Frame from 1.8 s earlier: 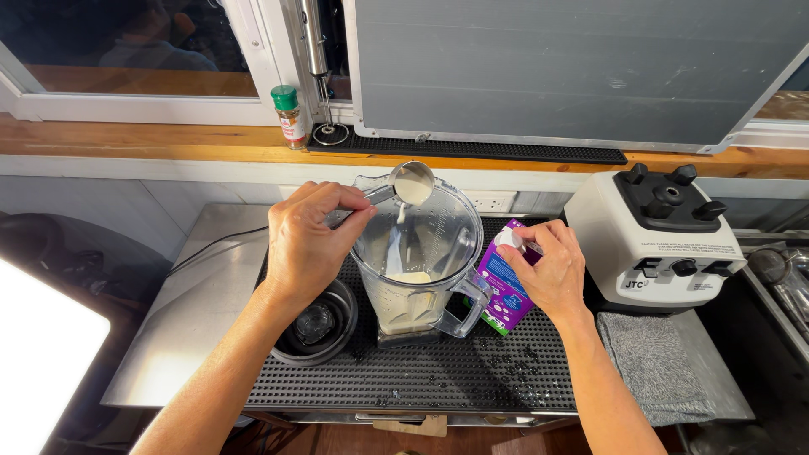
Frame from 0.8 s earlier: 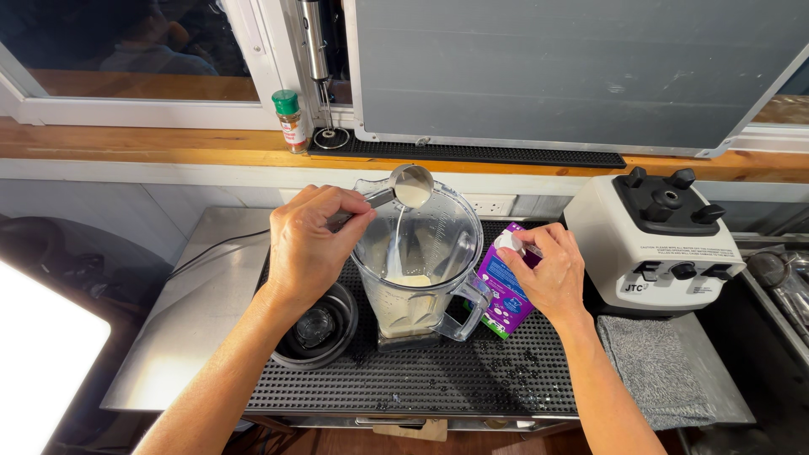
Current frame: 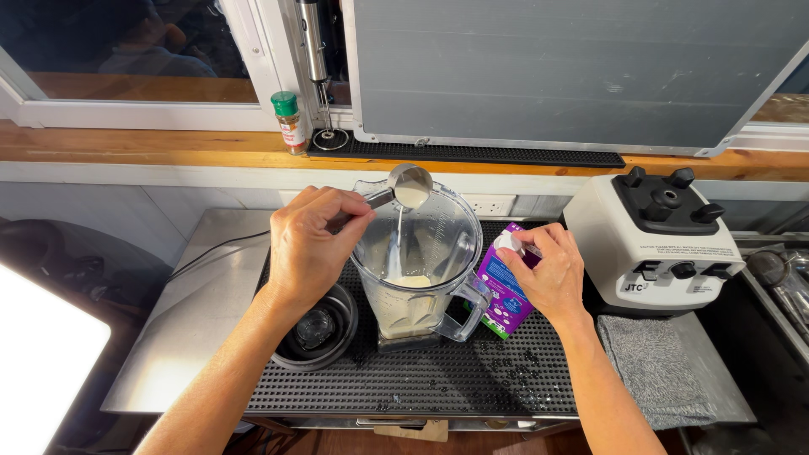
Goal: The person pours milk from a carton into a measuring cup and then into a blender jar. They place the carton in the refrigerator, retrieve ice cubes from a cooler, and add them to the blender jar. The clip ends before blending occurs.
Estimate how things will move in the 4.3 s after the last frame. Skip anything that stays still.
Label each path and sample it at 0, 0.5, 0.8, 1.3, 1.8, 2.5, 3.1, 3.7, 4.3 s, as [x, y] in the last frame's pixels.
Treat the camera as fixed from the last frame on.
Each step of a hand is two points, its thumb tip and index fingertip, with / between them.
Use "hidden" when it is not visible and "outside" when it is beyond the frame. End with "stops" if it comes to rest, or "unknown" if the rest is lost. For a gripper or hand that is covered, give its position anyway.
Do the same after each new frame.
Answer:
metal measuring cup: [410, 186] [411, 185] [410, 183] [409, 179] [409, 175] [410, 173] [412, 201] [436, 207] [580, 244]
purple milk carton: [504, 287] [504, 288] [505, 288] [505, 288] [505, 287] [507, 287] [507, 280] [513, 277] [514, 274]
left hand: [367, 215]/[365, 210] [369, 217]/[365, 211] [367, 219]/[364, 212] [366, 218]/[365, 212] [362, 221]/[364, 215] [361, 228]/[369, 213] [371, 219]/[366, 208] [399, 233]/[393, 223] [523, 277]/[513, 269]
right hand: [501, 253]/[517, 238] [501, 253]/[518, 239] [501, 253]/[517, 240] [500, 254]/[517, 240] [502, 254]/[518, 241] [503, 253]/[520, 239] [507, 249]/[523, 236] [511, 252]/[525, 230] [556, 281]/[558, 267]

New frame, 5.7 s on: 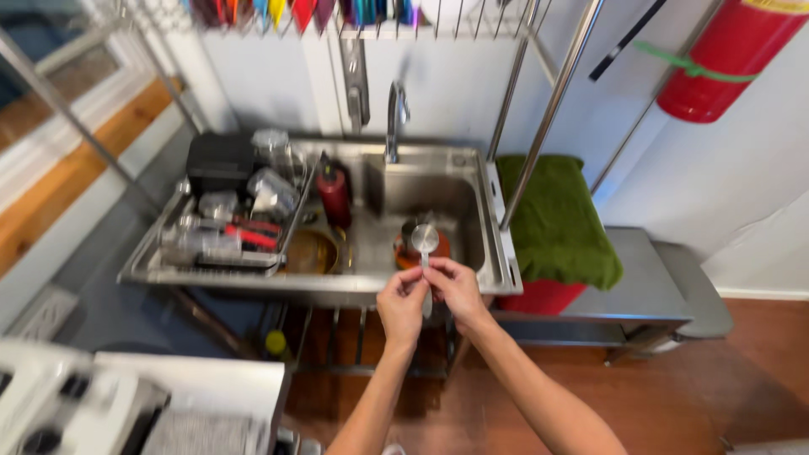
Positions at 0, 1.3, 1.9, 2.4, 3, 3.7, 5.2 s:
left hand: [425, 278]/[421, 268] [425, 238]/[420, 231] [421, 225]/[410, 217] [359, 243]/[349, 234] outside outside outside
right hand: [426, 268]/[420, 265] [426, 230]/[425, 229] [421, 212]/[420, 209] [353, 236]/[346, 235] outside outside outside

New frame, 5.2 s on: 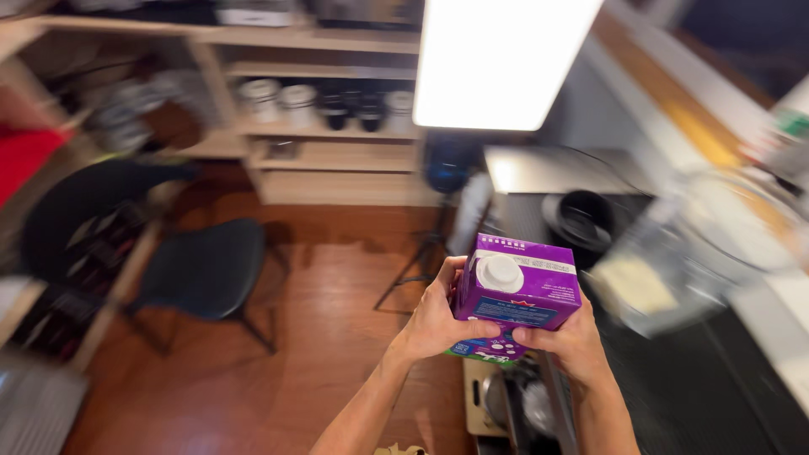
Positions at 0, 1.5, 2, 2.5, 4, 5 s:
purple milk carton: [513, 296] outside outside outside hidden hidden
left hand: [499, 333]/[482, 264] outside outside unknown
right hand: [515, 334]/[528, 277] outside outside unknown

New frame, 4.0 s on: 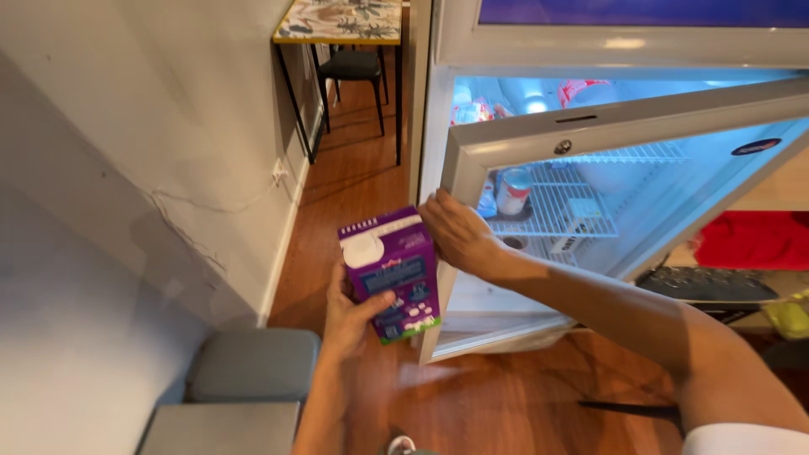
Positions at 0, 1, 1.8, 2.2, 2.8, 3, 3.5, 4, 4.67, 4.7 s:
purple milk carton: [392, 274] [564, 298] [570, 219] [575, 173] [571, 153] [574, 153] [586, 181] stops
glass refrigerator door: [582, 221] [758, 327] [750, 253] [750, 253] [750, 253] [750, 253] [750, 253] [750, 253] outside outside
left hand: [392, 296]/[366, 253] [560, 313]/[537, 266] [558, 222]/[558, 200] [567, 180]/[554, 158] [557, 187]/[559, 157] [558, 187]/[561, 157] [563, 209]/[566, 185] [614, 249]/[626, 233] [736, 349]/[749, 318] [764, 368]/[779, 335]
right hand: [434, 239]/[431, 218] outside [559, 242]/[591, 217] [565, 191]/[597, 179] [559, 166]/[586, 163] [559, 164]/[589, 164] [574, 205]/[607, 196] [787, 287]/[782, 285] outside outside

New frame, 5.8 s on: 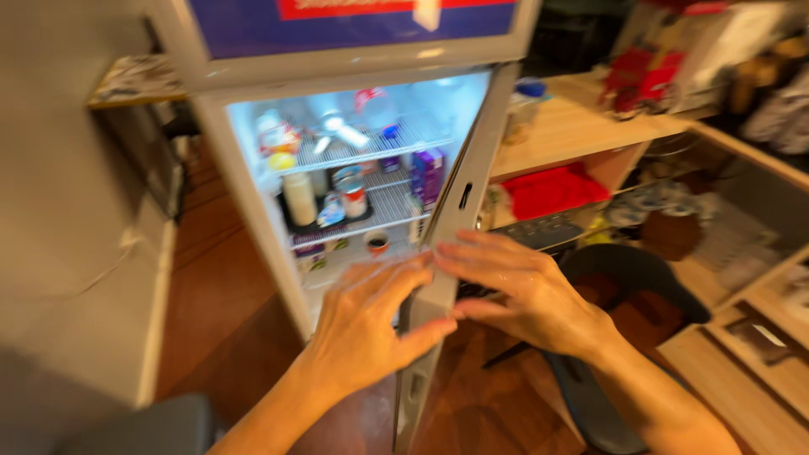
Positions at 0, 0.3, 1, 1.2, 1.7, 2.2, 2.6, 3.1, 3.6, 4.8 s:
glass refrigerator door: [453, 246] [416, 238] [374, 222] [374, 220] [372, 216] [353, 200] [353, 200] hidden hidden hidden
left hand: [445, 322]/[424, 276] [322, 258]/[324, 221] [209, 167]/[214, 145] [213, 160]/[217, 134] [232, 171]/[222, 132] [322, 189]/[303, 142] [481, 280]/[485, 225] outside unknown
right hand: [459, 316]/[439, 255] [366, 251]/[352, 204] [296, 180]/[256, 147] [299, 175]/[260, 147] [295, 167]/[259, 139] [332, 194]/[320, 150] [491, 278]/[508, 239] outside unknown

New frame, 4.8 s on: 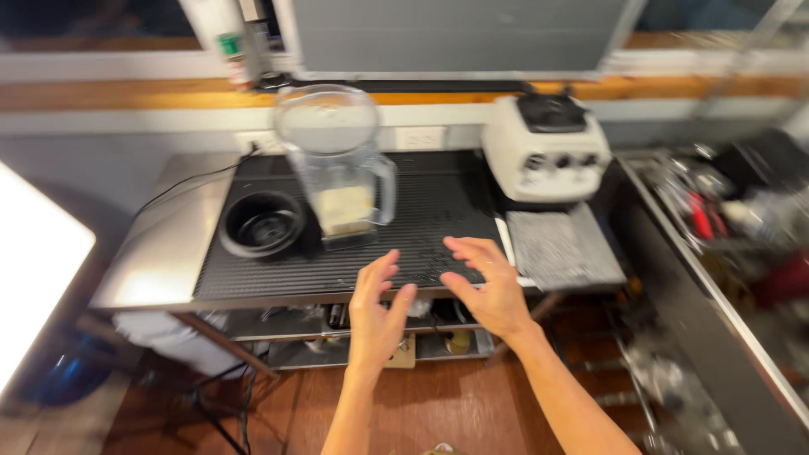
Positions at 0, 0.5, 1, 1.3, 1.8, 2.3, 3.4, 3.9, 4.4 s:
clear blender jar: [335, 164] [335, 164] [335, 164] [335, 164] [352, 159] [437, 156] [473, 151] [473, 151] hidden
left hand: [411, 290]/[395, 254] [421, 252]/[409, 219] [418, 229]/[412, 208] [385, 217]/[376, 201] [371, 209]/[353, 196] [443, 195]/[405, 162] [506, 225]/[488, 202] [582, 280]/[587, 263] outside
right hand: [446, 279]/[450, 243] [426, 239]/[431, 204] [420, 218]/[424, 184] [380, 200]/[385, 191] [390, 176]/[403, 179] [481, 175]/[494, 177] [535, 211]/[546, 191] [595, 279]/[597, 266] outside

